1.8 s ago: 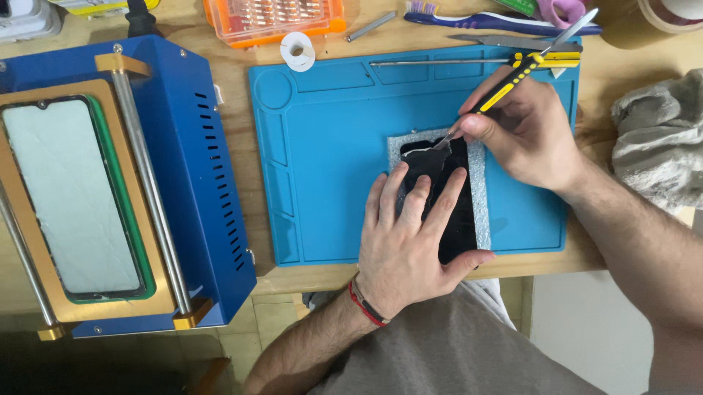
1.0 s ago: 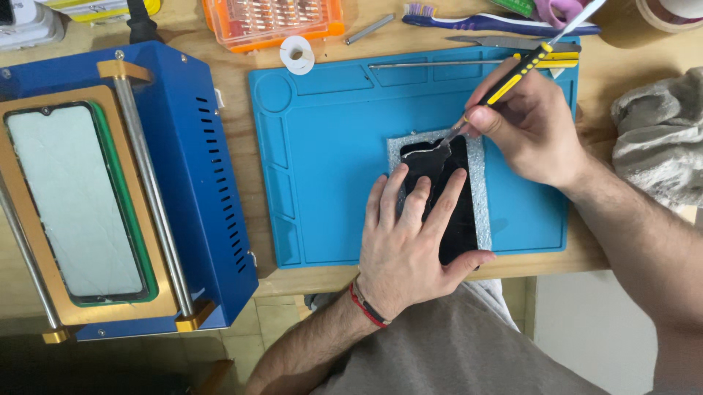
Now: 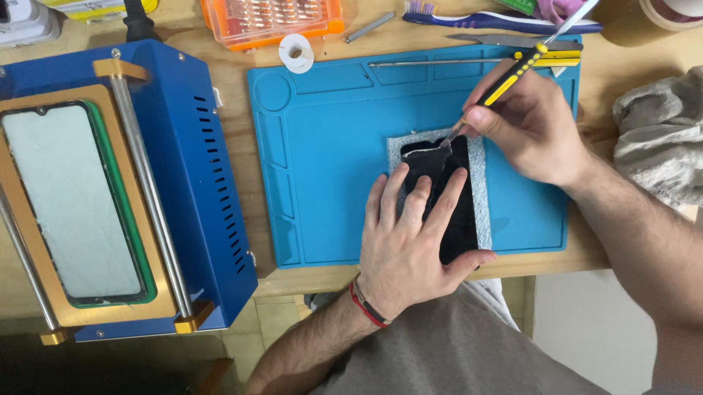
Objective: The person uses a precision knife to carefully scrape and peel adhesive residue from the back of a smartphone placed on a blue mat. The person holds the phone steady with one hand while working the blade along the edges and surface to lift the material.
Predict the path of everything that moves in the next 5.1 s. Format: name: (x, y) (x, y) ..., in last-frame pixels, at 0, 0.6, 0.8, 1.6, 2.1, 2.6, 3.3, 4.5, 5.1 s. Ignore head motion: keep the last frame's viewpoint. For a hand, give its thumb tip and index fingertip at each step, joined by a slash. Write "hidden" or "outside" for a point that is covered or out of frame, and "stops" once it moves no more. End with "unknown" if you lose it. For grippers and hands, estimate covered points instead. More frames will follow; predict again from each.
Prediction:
yellow and black metal scraper tool: (512, 78) (508, 81) (516, 74) (515, 77) (544, 96) (531, 98) (534, 107) (540, 94) (525, 101)
right hand: (468, 112)/(470, 106) (465, 113)/(467, 109) (472, 109)/(476, 107) (470, 109)/(475, 107) (489, 112)/(494, 112) (481, 116)/(485, 118) (482, 122)/(485, 124) (487, 112)/(490, 114) (474, 122)/(478, 120)

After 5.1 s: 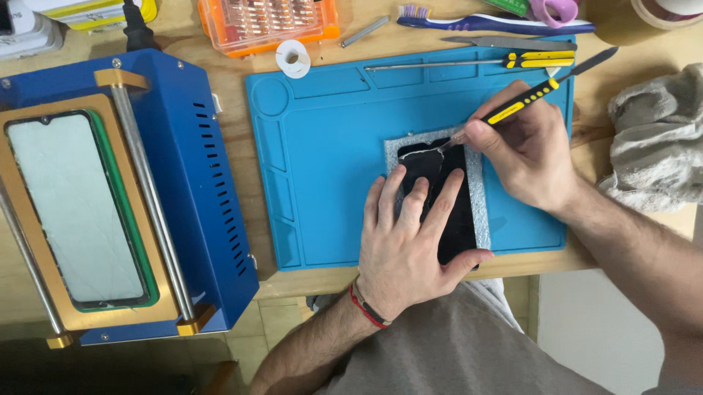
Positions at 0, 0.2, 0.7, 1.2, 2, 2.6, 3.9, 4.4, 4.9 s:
yellow and black metal scraper tool: (518, 103) (520, 106) (521, 106) (539, 95) (528, 117) (536, 110) (527, 120) (529, 117) (528, 113)
right hand: (469, 125)/(473, 122) (469, 124)/(475, 122) (469, 126)/(473, 122) (487, 121)/(490, 114) (475, 129)/(484, 129) (483, 131)/(492, 130) (475, 135)/(481, 142) (473, 135)/(480, 137) (475, 130)/(484, 127)

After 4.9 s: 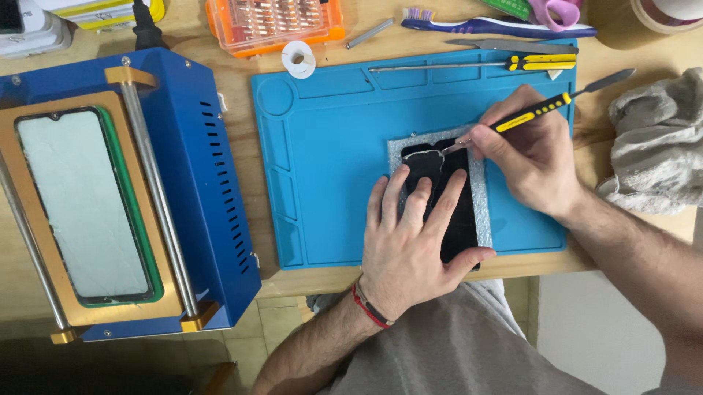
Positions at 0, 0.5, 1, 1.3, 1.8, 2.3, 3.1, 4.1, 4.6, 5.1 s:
yellow and black metal scraper tool: (529, 114) (527, 116) (554, 112) (526, 140) (512, 153) (513, 149) (536, 101) (514, 118) (508, 124) (520, 114)
left hand: (496, 254)/(461, 175) (496, 254)/(461, 175) (495, 253)/(461, 175) (490, 254)/(460, 177) (459, 221)/(443, 184) (461, 223)/(430, 171) (453, 224)/(416, 147) stops
right hand: (478, 130)/(486, 128) (475, 133)/(484, 130) (496, 118)/(506, 117) (480, 138)/(490, 129) (469, 146)/(473, 134) (471, 144)/(472, 136) (478, 118)/(489, 115) (463, 132)/(470, 131) (458, 136)/(458, 132) (467, 129)/(471, 132)

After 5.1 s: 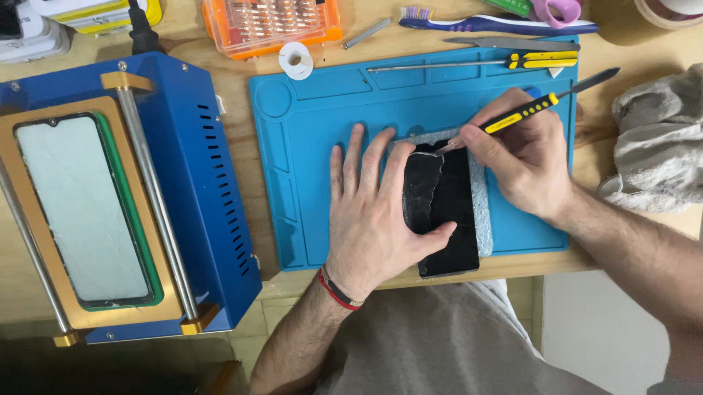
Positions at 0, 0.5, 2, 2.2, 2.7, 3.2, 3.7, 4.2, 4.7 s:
yellow and black metal scraper tool: (518, 114) (508, 159) (533, 91) (523, 100) (522, 111) (520, 115) stops
left hand: (453, 224)/(411, 149) (458, 224)/(431, 151) stops
right hand: (466, 129)/(469, 132) (458, 163)/(459, 157) (481, 116)/(493, 118) (475, 125)/(487, 124) (469, 133)/(479, 130) (466, 136)/(476, 137) (467, 144)/(476, 145) (464, 141)/(475, 141) (464, 144)/(471, 145)

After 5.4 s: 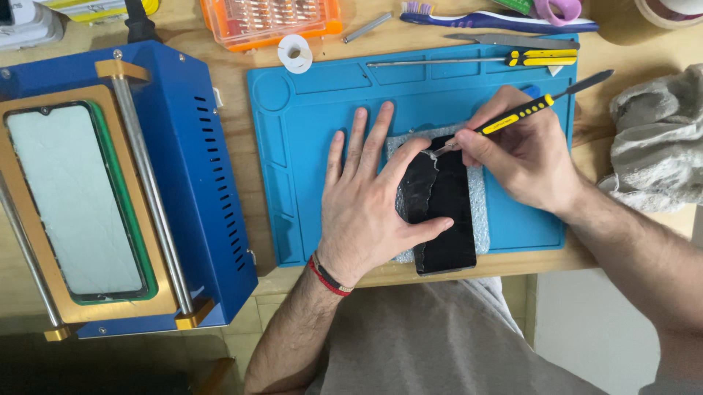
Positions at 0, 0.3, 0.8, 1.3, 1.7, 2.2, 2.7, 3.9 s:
yellow and black metal scraper tool: (515, 115) (518, 112) (516, 116) (513, 119) (512, 119) (473, 267) (523, 119) (557, 137)
right hand: (460, 136)/(471, 133) (462, 134)/(474, 133) (461, 139)/(470, 138) (458, 140)/(463, 140) (457, 138)/(459, 137) (434, 233)/(452, 240) (469, 133)/(481, 135) (493, 135)/(508, 142)

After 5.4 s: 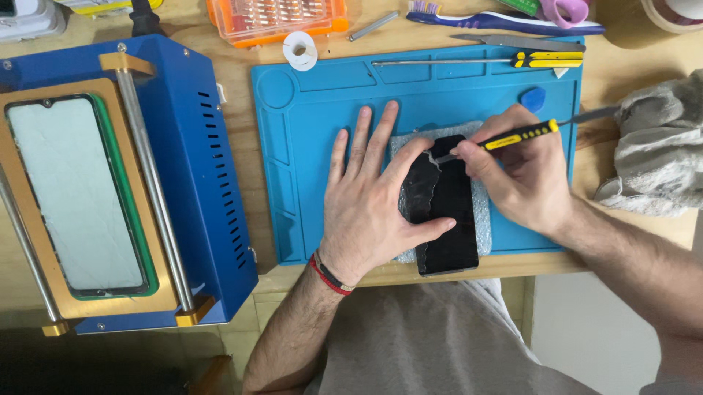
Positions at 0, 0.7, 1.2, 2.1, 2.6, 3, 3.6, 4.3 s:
yellow and black metal scraper tool: (518, 136) (533, 125) (531, 130) (510, 152) (515, 144) (526, 139) (514, 146) (519, 165)
right hand: (463, 145)/(474, 143) (476, 138)/(491, 139) (477, 143)/(490, 144) (460, 160)/(460, 166) (462, 153)/(471, 152) (470, 149)/(485, 148) (459, 152)/(471, 150) (472, 152)/(480, 144)

